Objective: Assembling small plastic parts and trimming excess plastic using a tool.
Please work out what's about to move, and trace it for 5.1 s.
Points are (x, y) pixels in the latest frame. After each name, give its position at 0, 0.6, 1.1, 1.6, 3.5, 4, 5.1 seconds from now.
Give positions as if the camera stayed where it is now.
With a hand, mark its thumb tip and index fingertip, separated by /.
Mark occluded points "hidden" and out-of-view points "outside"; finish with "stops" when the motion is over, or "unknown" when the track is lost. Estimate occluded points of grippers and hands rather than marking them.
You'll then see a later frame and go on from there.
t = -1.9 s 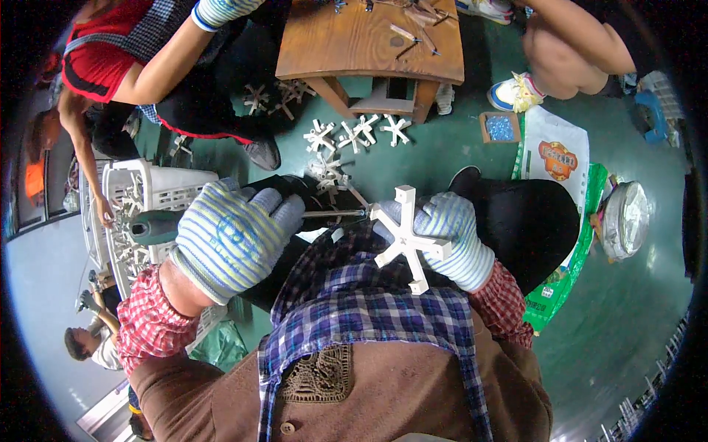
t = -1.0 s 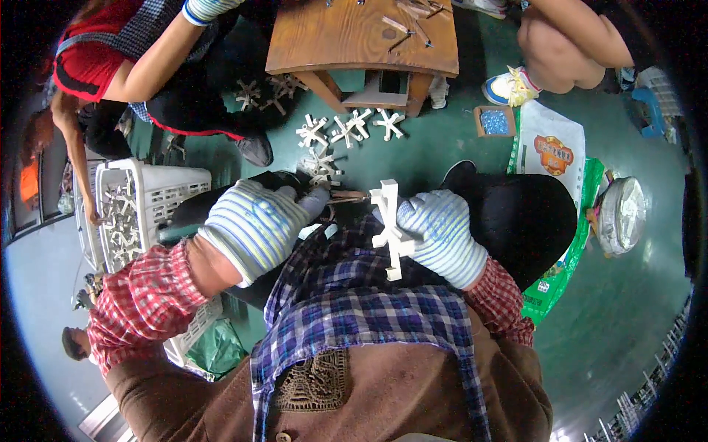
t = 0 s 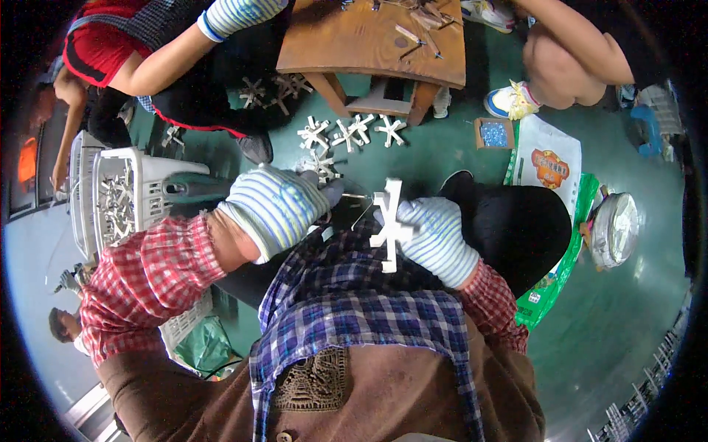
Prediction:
green-handled screwdriver: (265, 192) (258, 156) (317, 223) (269, 196) (299, 229) (289, 228) (264, 188)
white five-armed plastic part: (392, 225) (429, 186) (454, 196) (487, 170) (450, 175) (445, 201) (431, 196)
bent metal clip with screw: (364, 206) (400, 156) (420, 149) (461, 107) (404, 142) (397, 164) (391, 193)
left hand: (309, 202)/(332, 184) (289, 162)/(304, 135) (344, 238)/(355, 198) (267, 234)/(277, 189) (253, 256)/(288, 225) (247, 247)/(283, 227) (241, 204)/(283, 186)
right hand: (387, 223)/(392, 209) (399, 196)/(397, 173) (424, 196)/(422, 169) (482, 131)/(462, 114) (454, 148)/(460, 147) (456, 185)/(458, 176) (426, 223)/(408, 203)

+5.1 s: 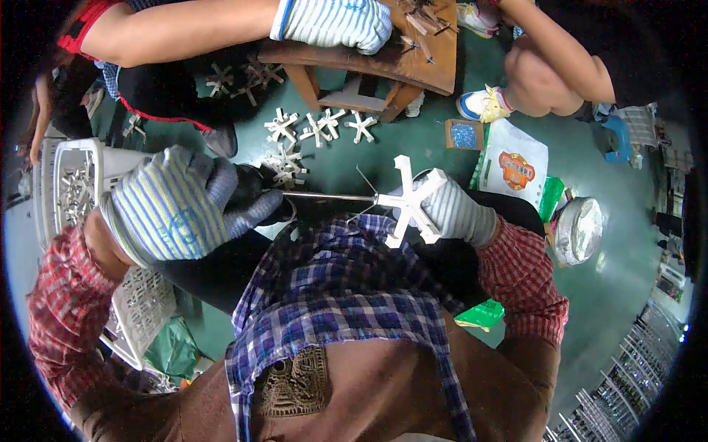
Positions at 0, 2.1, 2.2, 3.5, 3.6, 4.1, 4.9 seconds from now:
green-handled screwdriver: (249, 193) (339, 118) (342, 119) (376, 124) (365, 116) (363, 115) (270, 249)
white five-armed plastic part: (410, 202) (435, 176) (437, 177) (430, 194) (423, 189) (427, 181) (447, 179)
bent metal clip with screw: (371, 198) (435, 121) (437, 121) (412, 140) (410, 134) (422, 129) (468, 138)
bent metal clip with screw: hidden (378, 172) (380, 172) (374, 192) (371, 181) (378, 164) (405, 144)
left hand: (223, 210)/(270, 192) (380, 164)/(366, 143) (381, 165)/(367, 143) (377, 191)/(378, 159) (370, 184)/(372, 153) (366, 164)/(368, 137) (243, 273)/(282, 242)
right hand: (405, 229)/(387, 208) (431, 153)/(408, 136) (433, 151)/(409, 136) (455, 149)/(413, 163) (437, 153)/(402, 161) (415, 162)/(392, 146) (460, 153)/(433, 131)

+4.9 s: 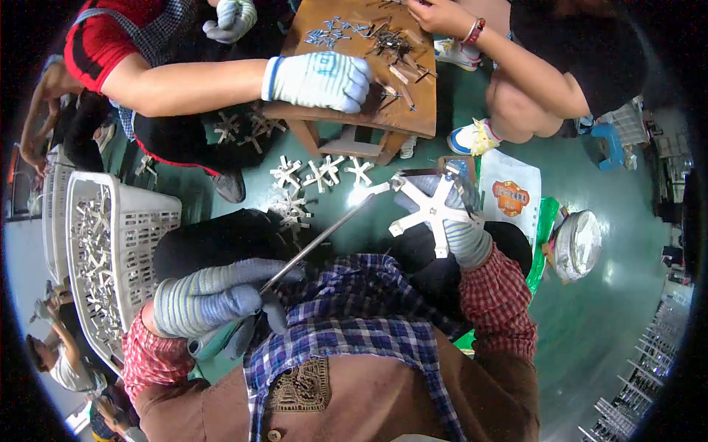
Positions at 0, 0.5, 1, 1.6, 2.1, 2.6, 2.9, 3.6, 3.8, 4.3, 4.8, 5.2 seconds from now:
green-handled screwdriver: (277, 278) (283, 278) (281, 276) (286, 276) (286, 275) (287, 272) (278, 266) (273, 234) (273, 230) (274, 204) (311, 95) (324, 69)
white five-armed plastic part: (433, 211) (425, 212) (415, 215) (412, 217) (406, 222) (400, 242) (395, 241) (392, 240) (393, 242) (395, 223) (409, 197) (412, 199)
bent metal clip with screw: (449, 171) (435, 178) (406, 172) (395, 177) (379, 189) (366, 208) (362, 208) (368, 203) (369, 206) (378, 192) (419, 154) (427, 153)
bent metal clip with screw: (393, 183) (383, 189) (366, 200) (363, 205) (360, 210) (363, 227) (356, 241) (365, 223) (364, 223) (357, 230) (375, 163) (382, 162)
left hand: (255, 295)/(287, 274) (267, 285)/(299, 273) (265, 285)/(290, 273) (273, 283)/(293, 273) (276, 284)/(289, 274) (290, 281)/(292, 289) (270, 280)/(270, 268) (279, 241)/(291, 225) (281, 238)/(288, 226) (270, 208)/(290, 194) (317, 108)/(317, 98) (327, 81)/(332, 70)
right hand: (443, 186)/(417, 169) (414, 197)/(407, 186) (399, 207)/(399, 200) (400, 210)/(403, 202) (402, 214)/(410, 207) (401, 229)/(398, 223) (397, 233)/(400, 230) (391, 233)/(406, 220) (387, 236)/(402, 228) (387, 236)/(373, 227) (397, 198)/(401, 193) (409, 192)/(412, 190)

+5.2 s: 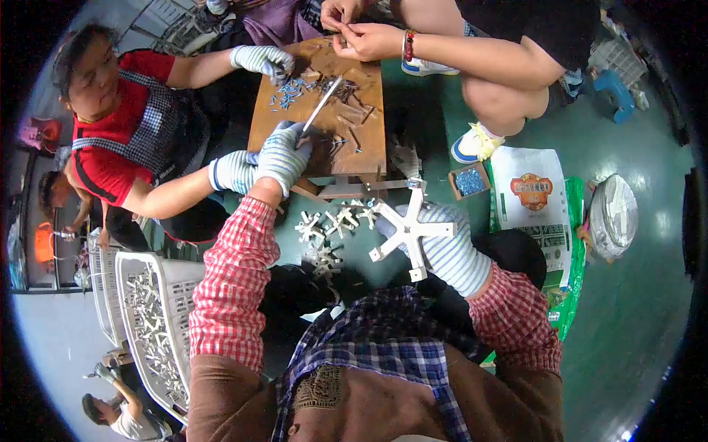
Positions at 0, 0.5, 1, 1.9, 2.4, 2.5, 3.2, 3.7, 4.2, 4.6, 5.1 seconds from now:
green-handled screwdriver: (301, 133) (304, 139) (305, 140) (279, 237) (312, 241) (312, 242) (327, 255) (330, 256) (313, 241) (271, 229) (299, 318)
white five-armed plastic part: (409, 231) (407, 234) (406, 234) (414, 217) (407, 238) (401, 242) (411, 259) (412, 269) (400, 242) (407, 252) (417, 247)
bent metal clip with screw: (372, 203) (370, 207) (369, 206) (406, 168) (390, 198) (384, 202) (389, 218) (385, 230) (371, 204) (419, 209) hidden
bent metal clip with screw: hidden hidden (314, 149) (316, 258) (348, 258) (348, 259) (354, 266) (358, 268) (346, 255) (365, 223) (385, 232)
left hand: (306, 143)/(308, 130) (306, 146)/(311, 134) (309, 146)/(311, 137) (307, 238)/(310, 235) (341, 244)/(344, 248) (341, 243)/(345, 247) (349, 255)/(357, 259) (356, 269)/(356, 271) (341, 259)/(345, 252) (268, 227)/(298, 227) (299, 320)/(332, 304)
right hand: (404, 225)/(408, 222) (409, 223)/(411, 226) (408, 223)/(410, 223) (415, 201)/(387, 194) (396, 221)/(381, 211) (396, 224)/(383, 214) (400, 261)/(400, 227) (402, 261)/(398, 236) (389, 251)/(375, 241) (387, 246)/(378, 231) (403, 239)/(402, 212)

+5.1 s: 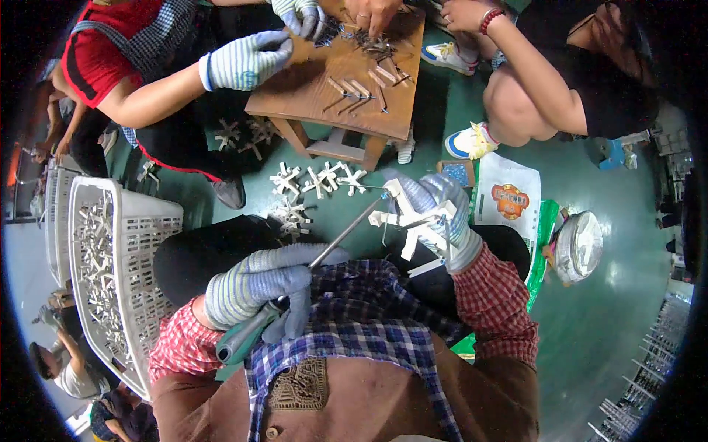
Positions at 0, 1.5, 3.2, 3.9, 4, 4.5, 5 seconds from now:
green-handled screwdriver: (301, 274) (289, 286) (325, 86) (332, 244) (333, 243) (338, 245) (342, 239)
white five-armed plastic part: (415, 221) (409, 255) (431, 190) (409, 214) (410, 214) (401, 220) (409, 212)
bent metal clip with screw: (386, 199) (367, 226) (412, 147) (400, 165) (401, 164) (392, 173) (407, 158)
left hand: (306, 275)/(337, 262) (298, 289)/(328, 276) (336, 97)/(324, 91) (323, 225)/(345, 202) (323, 226)/(348, 199) (328, 231)/(352, 206) (354, 222)/(365, 199)
right hand: (400, 210)/(410, 183) (403, 238)/(383, 206) (418, 190)/(414, 174) (417, 202)/(384, 204) (418, 202)/(385, 203) (402, 209)/(379, 202) (398, 218)/(387, 199)

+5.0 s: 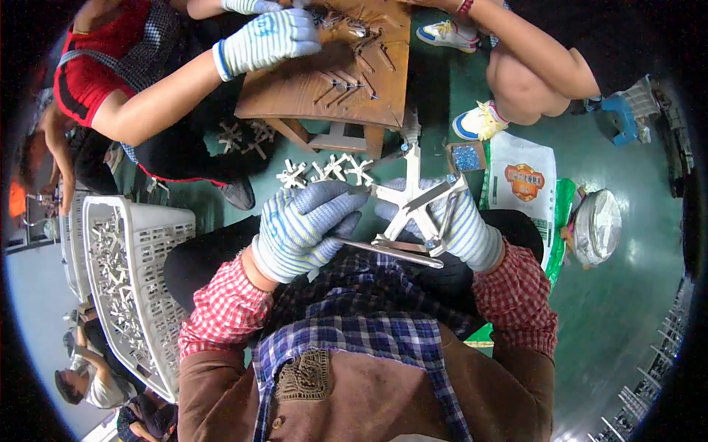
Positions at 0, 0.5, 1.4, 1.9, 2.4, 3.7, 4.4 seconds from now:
green-handled screwdriver: (337, 241) (312, 197) (328, 195) (317, 188) (293, 238) (316, 278) (314, 274)
white five-armed plastic part: (412, 204) (402, 203) (402, 241) (402, 209) (435, 198) (433, 206) (429, 212)
bent metal clip with screw: (363, 192) (356, 191) (359, 215) (347, 199) (395, 160) (392, 168) (388, 176)
left hand: (350, 222)/(359, 198) (347, 197)/(348, 188) (355, 220)/(352, 212) (347, 201)/(349, 194) (290, 210)/(321, 223) (308, 287)/(342, 271) (309, 283)/(336, 264)
right hand: (399, 212)/(387, 192) (394, 215)/(374, 197) (390, 246)/(398, 239) (386, 220)/(375, 200) (455, 165)/(414, 148) (419, 182)/(424, 162) (428, 186)/(408, 150)

